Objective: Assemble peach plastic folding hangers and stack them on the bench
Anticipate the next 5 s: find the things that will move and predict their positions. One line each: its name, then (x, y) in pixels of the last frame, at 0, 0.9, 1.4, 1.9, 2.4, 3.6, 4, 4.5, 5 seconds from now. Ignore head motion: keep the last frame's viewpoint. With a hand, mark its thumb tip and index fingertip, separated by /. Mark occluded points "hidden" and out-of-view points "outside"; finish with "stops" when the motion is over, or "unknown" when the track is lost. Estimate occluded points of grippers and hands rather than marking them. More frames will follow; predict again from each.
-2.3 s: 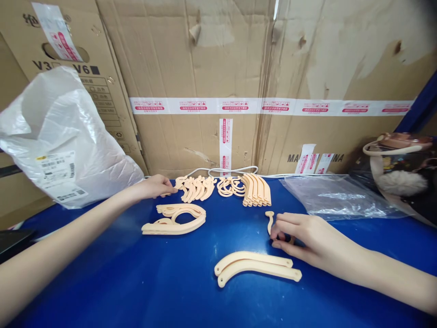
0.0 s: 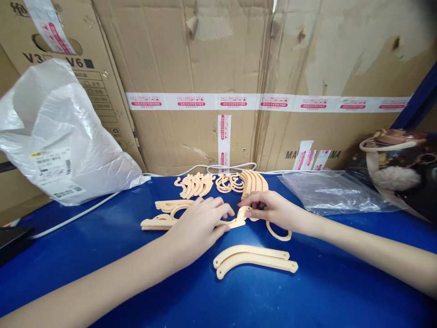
peach plastic hanger hook: (274, 234) (274, 234) (275, 232) (279, 212) (267, 205) (256, 205) (255, 203) (255, 204) (258, 202)
long curved peach hanger arm: (255, 260) (255, 260) (255, 260) (256, 260) (240, 234) (206, 236) (212, 240) stops
small hooked peach hanger extension: (234, 221) (231, 221) (228, 221) (223, 223) stops
left hand: (227, 224)/(233, 221) (220, 226)/(227, 225) (223, 223)/(229, 225) (235, 270)/(232, 266) (229, 217)/(226, 221) (229, 236)/(229, 243) (234, 243)/(241, 238) (237, 245)/(239, 242) (238, 247)/(243, 238)
right hand: (244, 213)/(237, 209) (250, 216)/(244, 211) (274, 207)/(271, 213) (267, 217)/(268, 216) (247, 225)/(253, 227) (250, 217)/(245, 204) (251, 215)/(243, 197) (249, 218)/(241, 200) (251, 217)/(244, 187)

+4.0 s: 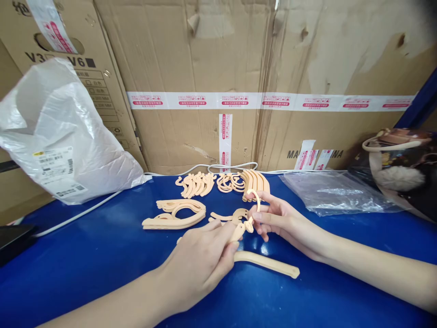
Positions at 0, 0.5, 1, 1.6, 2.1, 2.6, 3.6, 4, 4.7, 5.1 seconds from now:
peach plastic hanger hook: (257, 202) (257, 204) (260, 201) (258, 202) (238, 189) (224, 196) (233, 197) (238, 201) (243, 211) (255, 209)
long curved peach hanger arm: (213, 240) (216, 239) (214, 240) (212, 241) (205, 245) (202, 255) (211, 258) (218, 254) (204, 253) (255, 256)
long curved peach hanger arm: (259, 260) (259, 260) (259, 260) (259, 260) (255, 259) (265, 236) (267, 246) (266, 249) (249, 209) (257, 206)
left hand: (236, 243)/(243, 238) (239, 245)/(241, 242) (240, 247)/(245, 238) (238, 245)/(243, 235) (233, 225)/(235, 229) (230, 215)/(233, 220) (244, 228)/(243, 232) (241, 231)/(245, 249) (244, 254)/(243, 244) (245, 259)/(253, 256)
right hand: (253, 215)/(245, 197) (250, 218)/(242, 200) (252, 217)/(246, 187) (251, 218)/(244, 185) (244, 256)/(238, 226) (254, 228)/(245, 233) (251, 249)/(245, 248) (249, 248)/(248, 257) (256, 227)/(247, 229) (267, 213)/(263, 213)

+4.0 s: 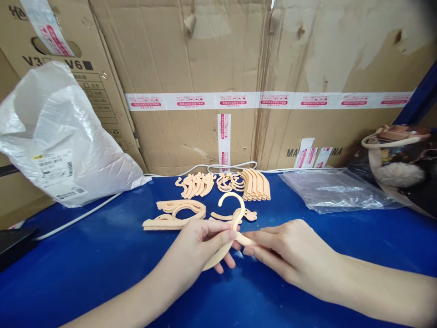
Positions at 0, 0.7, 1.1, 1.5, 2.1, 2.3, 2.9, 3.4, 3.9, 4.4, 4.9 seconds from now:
peach plastic hanger hook: (238, 200) (243, 210) (255, 208) (268, 214) (267, 208) (267, 205) (256, 203) (257, 202) (255, 204) (253, 208) (253, 208)
long curved peach hanger arm: (218, 253) (205, 253) (257, 255) (276, 235) (270, 232) (270, 231) (255, 228) (254, 225) (255, 231) (255, 235) (256, 235)
long curved peach hanger arm: (266, 248) (249, 208) (257, 205) (267, 206) (270, 208) (271, 198) (259, 195) (259, 191) (259, 196) (257, 200) (256, 200)
small hooked peach hanger extension: (226, 221) (226, 221) (226, 221) (226, 221) (226, 221) (226, 221) (221, 220) (220, 224) (221, 234) (221, 240) (223, 242)
left hand: (241, 230)/(246, 248) (245, 253)/(243, 243) (246, 258)/(253, 255) (239, 234)/(249, 212) (222, 222)/(244, 207) (218, 210)/(241, 199) (226, 222)/(229, 222) (225, 224)/(225, 240) (234, 235)/(220, 237) (233, 240)/(219, 239) (233, 239)/(218, 244)
right hand: (249, 247)/(249, 256) (256, 226)/(247, 228) (267, 212)/(263, 211) (277, 202)/(279, 206) (263, 230)/(270, 234) (262, 231)/(265, 237) (248, 234)/(242, 226) (250, 232)/(237, 223) (251, 238)/(242, 231) (250, 243)/(239, 234) (250, 243)/(238, 235)

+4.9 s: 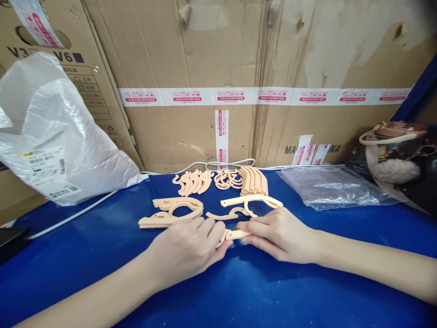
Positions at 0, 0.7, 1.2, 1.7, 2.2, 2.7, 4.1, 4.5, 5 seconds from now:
peach plastic hanger hook: (250, 205) (247, 204) (243, 201) (240, 201) (244, 188) (247, 188) (251, 252) (246, 252) (237, 247)
long curved peach hanger arm: (253, 232) (251, 235) (248, 231) (251, 238) (259, 240) (252, 232) (234, 264) (226, 271) (222, 261)
long curved peach hanger arm: (253, 198) (250, 195) (245, 194) (239, 194) (231, 206) (244, 210) (257, 248) (253, 257) (248, 251)
small hooked peach hanger extension: (218, 240) (220, 243) (216, 244) (220, 257) hidden hidden hidden hidden (230, 229)
small hooked peach hanger extension: (230, 214) (230, 214) (230, 214) (230, 214) (230, 214) (230, 214) (233, 214) (236, 216) (240, 210)
left hand: (229, 237)/(214, 242) (231, 244)/(223, 245) (228, 237)/(217, 241) (229, 259)/(221, 253) (224, 260)/(241, 253) (220, 241)/(236, 242) (217, 247)/(243, 258) (226, 242)/(235, 247) (226, 242)/(233, 226)
right hand: (247, 241)/(235, 232) (246, 244)/(232, 233) (252, 216)/(253, 223) (250, 204)/(243, 206) (254, 193)/(244, 194) (259, 188)/(246, 180) (244, 211)/(241, 207) (245, 213)/(249, 214) (253, 206)/(254, 205)

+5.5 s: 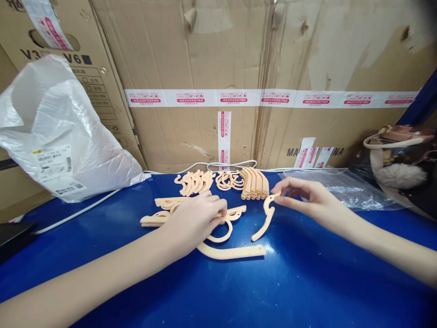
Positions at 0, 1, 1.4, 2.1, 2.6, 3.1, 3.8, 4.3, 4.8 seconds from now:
peach plastic hanger hook: (223, 237) hidden hidden hidden hidden hidden hidden hidden (229, 229)
long curved peach hanger arm: (230, 253) (231, 249) (232, 238) (234, 240) (235, 243) (235, 245) (234, 246) (237, 249) (245, 267)
small hooked peach hanger extension: (267, 217) (265, 222) (270, 228) (272, 233) (273, 239) (275, 243) (274, 243) (278, 249) (278, 262)
left hand: (222, 215)/(220, 221) (247, 252)/(242, 253) (243, 237)/(240, 243) (244, 242)/(248, 248) (245, 244)/(246, 252) (245, 247)/(247, 253) (245, 245)/(245, 255) (249, 253)/(243, 253) (227, 232)/(236, 219)
right hand: (275, 198)/(274, 196) (264, 222)/(264, 235) (264, 225)/(269, 241) (267, 238)/(261, 237) (267, 242)/(258, 234) (265, 243)/(259, 234) (262, 250)/(260, 237) (267, 259)/(261, 243) (287, 273)/(277, 278)

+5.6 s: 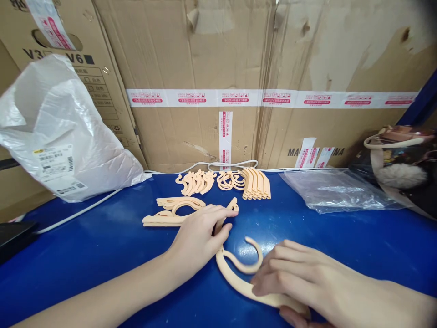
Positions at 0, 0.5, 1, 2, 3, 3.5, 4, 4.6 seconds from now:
peach plastic hanger hook: (253, 264) (250, 239) (256, 241) (249, 225) (246, 218) (176, 193) (178, 201) (179, 203)
long curved peach hanger arm: (221, 223) (228, 239) (234, 247) (252, 255) (249, 248) (175, 207) (180, 215) (181, 216)
long curved peach hanger arm: (251, 292) (262, 252) (265, 247) (256, 216) (251, 208) (180, 186) (181, 196) (182, 197)
small hooked peach hanger extension: (230, 210) (236, 221) (241, 228) (237, 244) (234, 238) (163, 202) (166, 211) (167, 212)
small hooked peach hanger extension: (273, 286) (262, 231) (258, 230) (235, 224) (233, 215) (166, 191) (168, 200) (169, 202)
left hand: (227, 224)/(239, 216) (224, 226)/(249, 226) (227, 231)/(247, 218) (254, 269)/(251, 217) (245, 249)/(249, 205) (178, 206)/(182, 184) (181, 213)/(189, 193) (183, 216)/(190, 195)
right hand: (287, 299)/(261, 306) (280, 235)/(267, 245) (269, 248)/(262, 239) (269, 228)/(275, 237) (274, 218)/(274, 232) (270, 265)/(250, 237) stops

